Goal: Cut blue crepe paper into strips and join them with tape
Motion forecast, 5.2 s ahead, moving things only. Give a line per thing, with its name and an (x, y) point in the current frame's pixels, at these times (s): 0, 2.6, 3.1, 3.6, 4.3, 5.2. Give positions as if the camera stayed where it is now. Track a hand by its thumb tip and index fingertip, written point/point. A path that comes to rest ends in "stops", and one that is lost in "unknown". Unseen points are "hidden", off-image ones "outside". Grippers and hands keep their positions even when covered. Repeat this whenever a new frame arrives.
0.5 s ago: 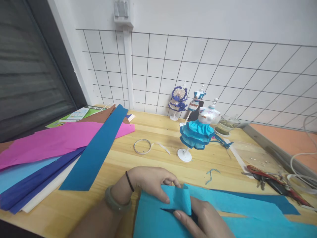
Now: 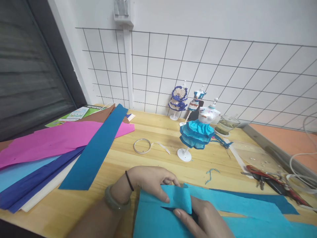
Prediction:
large turquoise crepe paper sheet: (233, 229) (237, 231) (283, 232) (273, 231) (265, 231) (258, 229)
turquoise crepe paper strip: (228, 202) (235, 202) (236, 200) (236, 200) (237, 201) (234, 200)
black and yellow thread snips: (174, 210) hidden hidden hidden (201, 221) (196, 216)
left hand: (173, 214)/(183, 194) (182, 219)/(177, 209) (186, 227)/(180, 213) (183, 224)/(194, 205) (183, 221)/(193, 204) (176, 207)/(193, 195)

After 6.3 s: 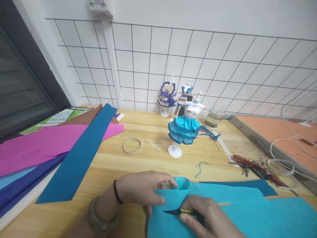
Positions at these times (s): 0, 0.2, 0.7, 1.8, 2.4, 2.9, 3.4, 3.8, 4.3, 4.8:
large turquoise crepe paper sheet: (243, 221) (243, 221) (240, 221) (239, 222) (233, 223) (232, 224) (232, 224) (232, 225) (189, 212) (192, 203)
turquoise crepe paper strip: (220, 194) (220, 194) (220, 194) (220, 195) (218, 195) (217, 195) (217, 195) (218, 194) (228, 195) (233, 194)
black and yellow thread snips: (184, 212) (184, 212) (184, 212) (184, 207) (172, 207) (171, 207) (172, 208) (172, 210) (184, 186) (181, 174)
left hand: (164, 204)/(179, 191) (164, 205)/(178, 191) (164, 205)/(177, 192) (164, 203)/(174, 189) (167, 205)/(176, 192) (168, 205)/(178, 195) (167, 206)/(177, 190) (168, 206)/(177, 191) (173, 182)/(173, 166) (173, 173)/(160, 178)
right hand: (180, 214)/(182, 220) (180, 214)/(183, 220) (180, 214)/(183, 223) (180, 208)/(183, 217) (167, 209)/(172, 214) (166, 209)/(170, 216) (168, 210)/(172, 218) (168, 211)/(173, 221) (181, 186)/(186, 199) (181, 173)/(185, 186)

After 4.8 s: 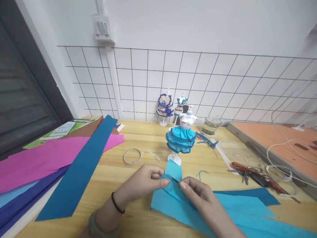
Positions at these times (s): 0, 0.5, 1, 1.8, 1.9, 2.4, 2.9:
black and yellow thread snips: (180, 183) (176, 177) (176, 177) (173, 179) stops
left hand: (172, 183)/(159, 189) (166, 168)/(159, 175) (169, 180)/(167, 165) (169, 192)/(174, 171) (169, 191)/(174, 171) (169, 188)/(174, 173) (170, 189)/(173, 174)
right hand: (180, 182)/(185, 196) (177, 176)/(183, 189) (176, 173)/(183, 189) (173, 176)/(182, 192) (173, 176)/(182, 192) (174, 176)/(181, 192) (173, 177)/(180, 193)

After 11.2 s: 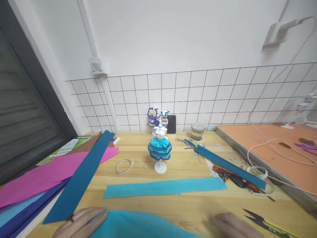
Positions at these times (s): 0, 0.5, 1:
large turquoise crepe paper sheet: hidden (151, 201) (156, 139)

